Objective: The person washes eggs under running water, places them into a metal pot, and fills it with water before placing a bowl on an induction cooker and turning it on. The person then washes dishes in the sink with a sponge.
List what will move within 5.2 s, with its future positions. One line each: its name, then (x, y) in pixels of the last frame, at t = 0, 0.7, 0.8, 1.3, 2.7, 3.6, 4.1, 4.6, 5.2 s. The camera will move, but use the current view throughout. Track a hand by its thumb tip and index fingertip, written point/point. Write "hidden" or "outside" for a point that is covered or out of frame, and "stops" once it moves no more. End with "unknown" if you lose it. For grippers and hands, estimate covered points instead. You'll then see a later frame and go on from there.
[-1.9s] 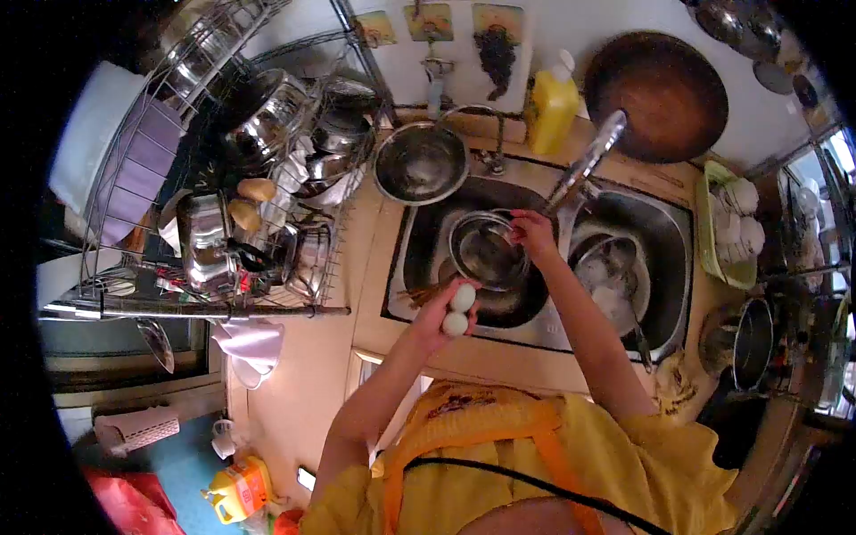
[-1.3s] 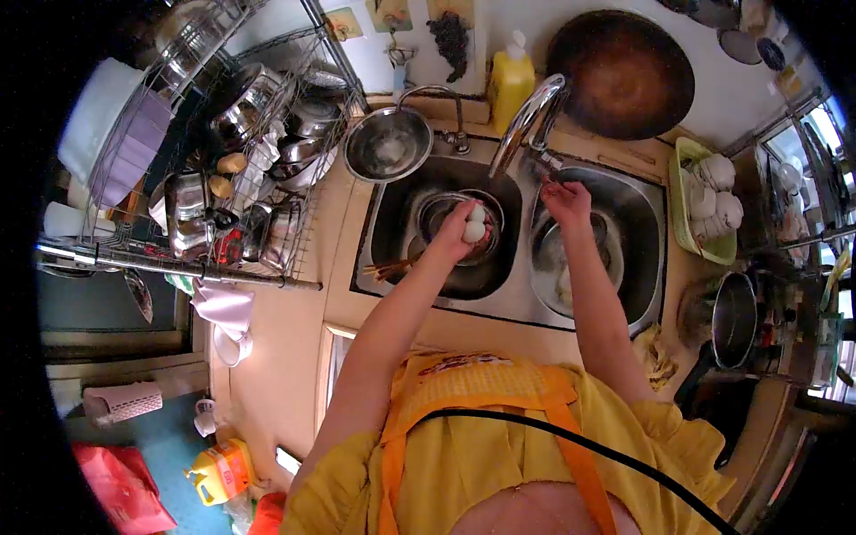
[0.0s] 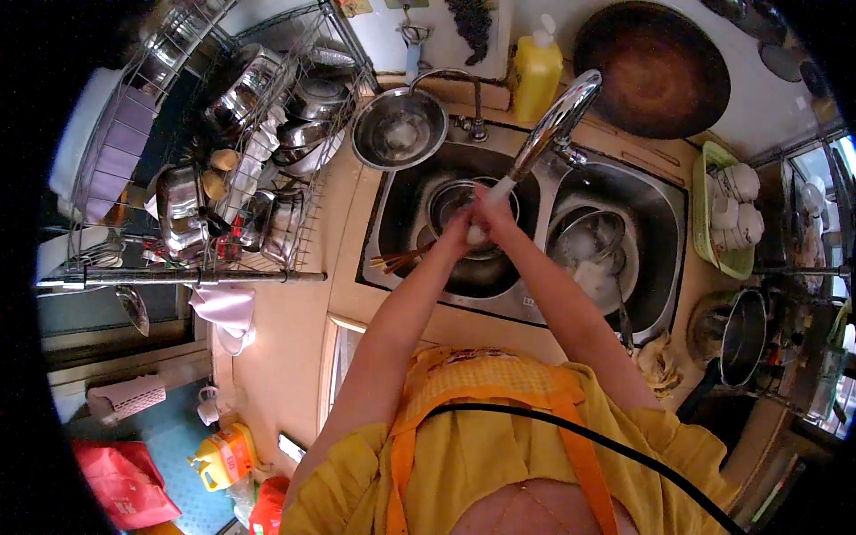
pale egg: hidden (477, 210) (477, 211) hidden (509, 210) (516, 223) hidden hidden hidden
pale egg: (475, 235) (477, 231) (476, 232) (474, 240) (484, 211) (495, 203) hidden hidden hidden
left hand: (473, 205)/(481, 207) (468, 196)/(481, 202) (467, 194)/(482, 203) (468, 196)/(488, 212) (482, 199)/(492, 201) (498, 185)/(505, 190) (477, 208)/(475, 205) (491, 222)/(474, 208) (489, 228)/(483, 212)
right hand: (472, 188)/(473, 195) (482, 210)/(478, 199) (481, 214)/(477, 202) (481, 208)/(475, 203) (510, 209)/(504, 204) (520, 212)/(509, 215) (500, 198)/(489, 197) (489, 199)/(482, 199) (488, 201)/(480, 204)

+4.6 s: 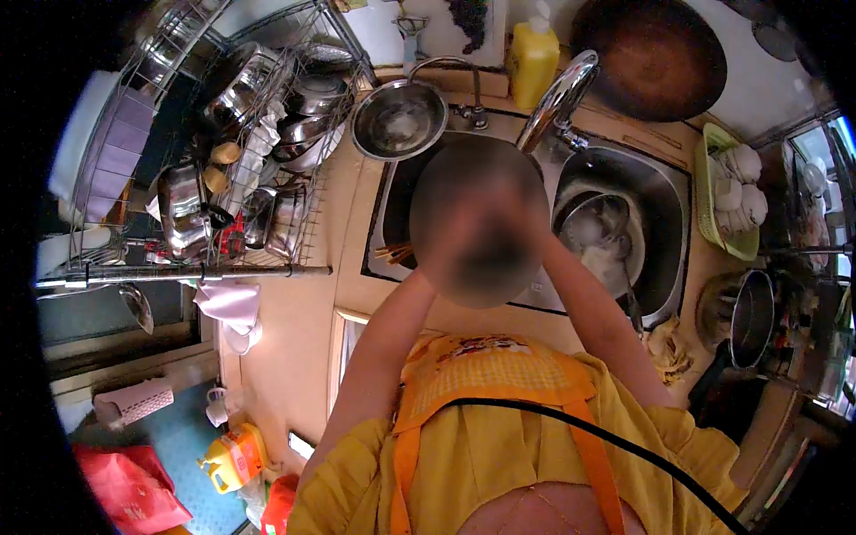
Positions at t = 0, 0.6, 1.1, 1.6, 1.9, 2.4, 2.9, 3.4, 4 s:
pale egg: hidden hidden (491, 203) (505, 185) (532, 190) (516, 185) (491, 190) (521, 194) (493, 190)
pale egg: hidden hidden hidden (476, 198) (498, 189) (485, 198) (463, 191) (491, 183) (471, 200)
left hand: (495, 208)/(477, 194) (493, 213)/(487, 197) (482, 216)/(477, 195) (493, 198)/(489, 188) (492, 167)/(507, 174) (478, 173)/(487, 182) (468, 180)/(472, 185) (504, 173)/(506, 175) (470, 173)/(479, 186)
right hand: (492, 185)/(485, 185) (491, 187)/(484, 190) (502, 206)/(485, 187) (519, 175)/(503, 178) (543, 174)/(526, 178) (512, 182)/(509, 178) (495, 173)/(485, 178) (526, 172)/(516, 182) (499, 167)/(488, 180)

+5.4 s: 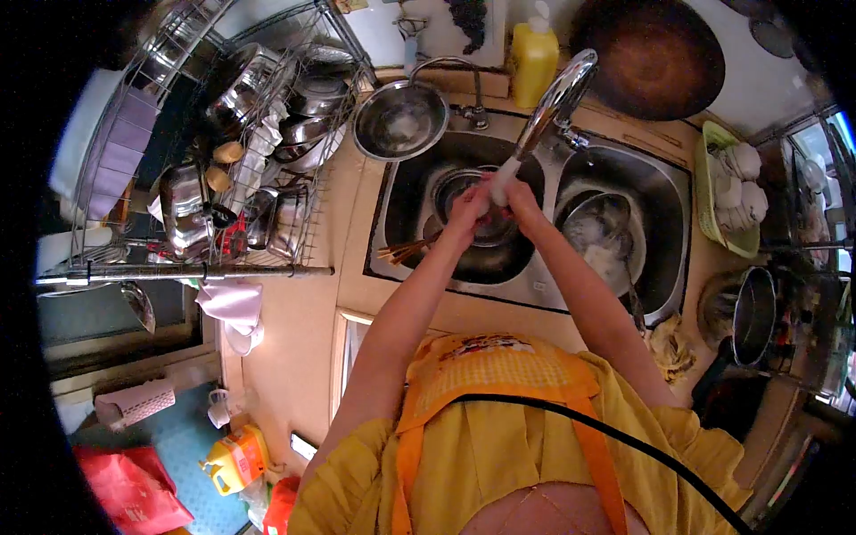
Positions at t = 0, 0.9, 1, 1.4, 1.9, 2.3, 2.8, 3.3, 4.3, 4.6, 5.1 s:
pale egg: (499, 194) (511, 189) (511, 189) (517, 187) (522, 191) (521, 194) (503, 190) (486, 187) (497, 188) (496, 185) (502, 173)
pale egg: hidden (478, 196) (481, 196) (491, 193) (493, 191) (493, 195) (487, 201) (482, 208) (490, 204) (489, 201) (496, 187)
left hand: (487, 188)/(490, 187) (497, 195)/(492, 188) (500, 194)/(496, 188) (487, 182)/(495, 179) (486, 173)/(495, 172) (489, 178)/(499, 176) (470, 173)/(486, 178) (473, 176)/(488, 183) (490, 176)/(497, 171) (490, 168)/(509, 170) (490, 158)/(498, 157)
right hand: (502, 178)/(488, 178) (505, 182)/(493, 175) (509, 182)/(498, 175) (530, 177)/(515, 175) (536, 182)/(520, 180) (533, 185)/(518, 182) (493, 182)/(491, 174) (504, 187)/(504, 187) (524, 202)/(520, 204) (530, 217)/(526, 211) (525, 216)/(522, 213)

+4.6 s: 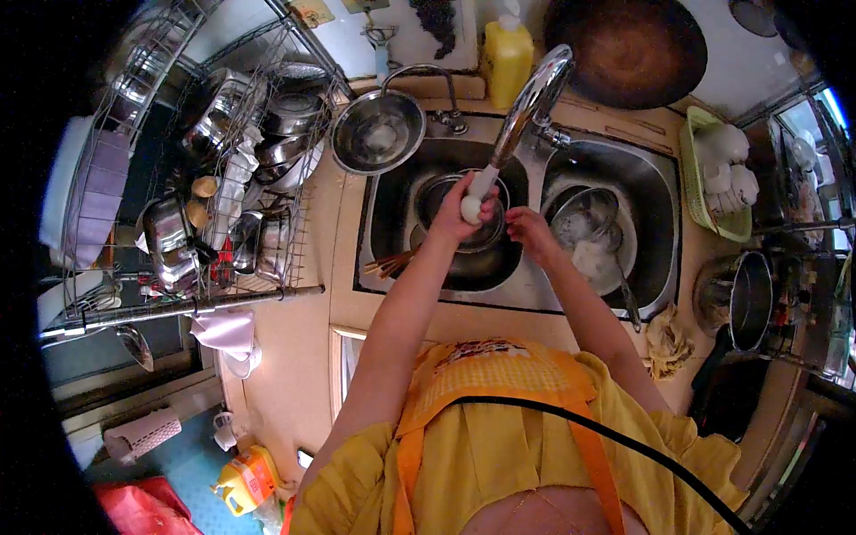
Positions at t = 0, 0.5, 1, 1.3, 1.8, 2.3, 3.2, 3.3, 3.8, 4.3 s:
pale egg: (477, 191) (483, 179) (484, 187) (485, 187) (487, 187) (489, 187) (479, 191) (491, 189) (464, 199) (478, 210)
pale egg: (471, 209) (478, 194) (484, 201) (481, 187) (494, 187) (477, 210) (471, 211) (483, 207) (457, 214) (466, 224)
large chrome gooseneck faucet: (535, 95) (535, 95) (535, 95) (535, 95) (535, 95) (535, 95) (535, 95) (535, 95) (521, 96) (521, 76)
left hand: (470, 174)/(489, 175) (469, 164)/(478, 162) (472, 185)/(476, 184) (471, 167)/(475, 169) (488, 154)/(507, 155) (475, 176)/(494, 172) (472, 183)/(477, 178) (480, 174)/(485, 173) (456, 184)/(464, 185) (470, 195)/(474, 202)
right hand: (515, 220)/(511, 215) (510, 220)/(507, 217) (513, 221)/(509, 218) (510, 219)/(506, 215) (517, 219)/(513, 216) (510, 214)/(505, 212) (518, 200)/(515, 181) (554, 177)/(567, 157) (556, 159)/(563, 166) (687, 182)/(694, 162)

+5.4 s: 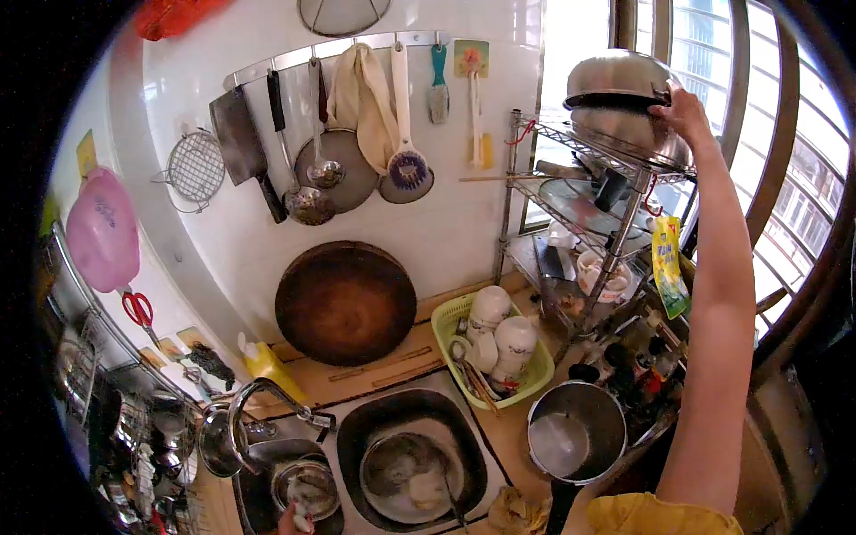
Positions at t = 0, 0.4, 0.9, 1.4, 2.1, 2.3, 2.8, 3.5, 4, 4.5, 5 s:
pale egg: (300, 512) (302, 517) (305, 520) (295, 531) (288, 522) (319, 511) (342, 505) stops
pale egg: (304, 524) (307, 528) (308, 532) outside hidden hidden hidden outside stops
wide steel pot with black handles: (621, 82) (640, 79) (645, 19) (432, 282) (338, 529) (335, 526) (326, 517) (330, 515) (329, 517) stops
large chrome gooseneck faucet: (241, 405) (241, 405) (241, 405) (241, 405) (241, 405) (241, 405) (241, 405) (241, 405) (241, 405) (261, 428) (295, 398)
left hand: (290, 508)/(292, 505) (291, 514)/(293, 504) (292, 511)/(297, 511) (286, 527)/(288, 520) (291, 533)/(284, 518) (323, 522)/(318, 509) (346, 515)/(340, 501) (352, 514)/(343, 497) (306, 498)/(293, 489) (281, 493)/(273, 479) (307, 444)/(310, 436)
right hand: (658, 101)/(667, 91) (681, 105)/(693, 101) (721, 53)/(739, 77) (619, 221)/(640, 191) (382, 490)/(396, 502) (391, 494)/(394, 503) (389, 499)/(388, 504) (394, 499)/(397, 503) (394, 500)/(396, 507) (391, 503)/(395, 511) (387, 505)/(394, 513)

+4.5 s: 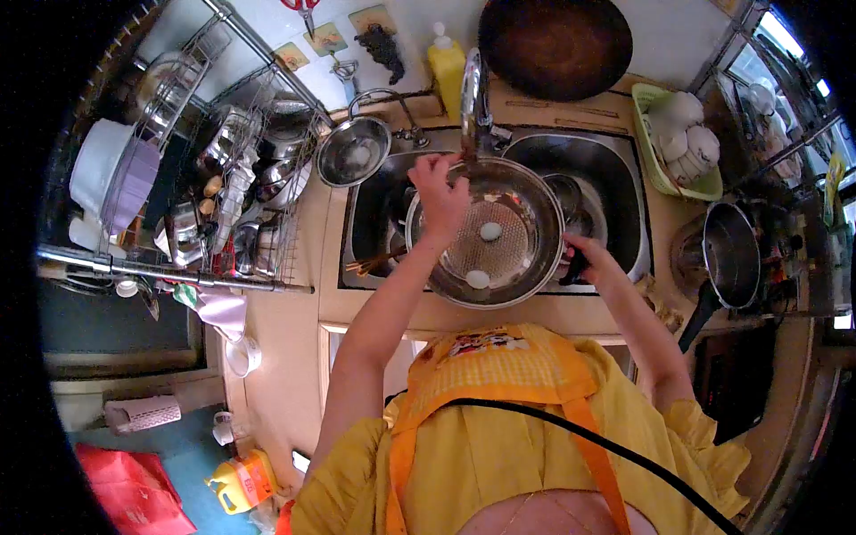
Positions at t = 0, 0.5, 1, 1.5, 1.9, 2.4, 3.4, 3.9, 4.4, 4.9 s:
large chrome gooseneck faucet: (471, 94) (500, 90) (501, 94) (501, 81) stops
left hand: (457, 181)/(455, 160) (486, 146)/(489, 140) (515, 145)/(510, 143) (472, 141)/(466, 136) (394, 229)/(397, 236) (424, 256)/(417, 248) (422, 260)/(416, 251) (403, 250)/(402, 249) (348, 180)/(358, 181) (328, 173)/(354, 164)

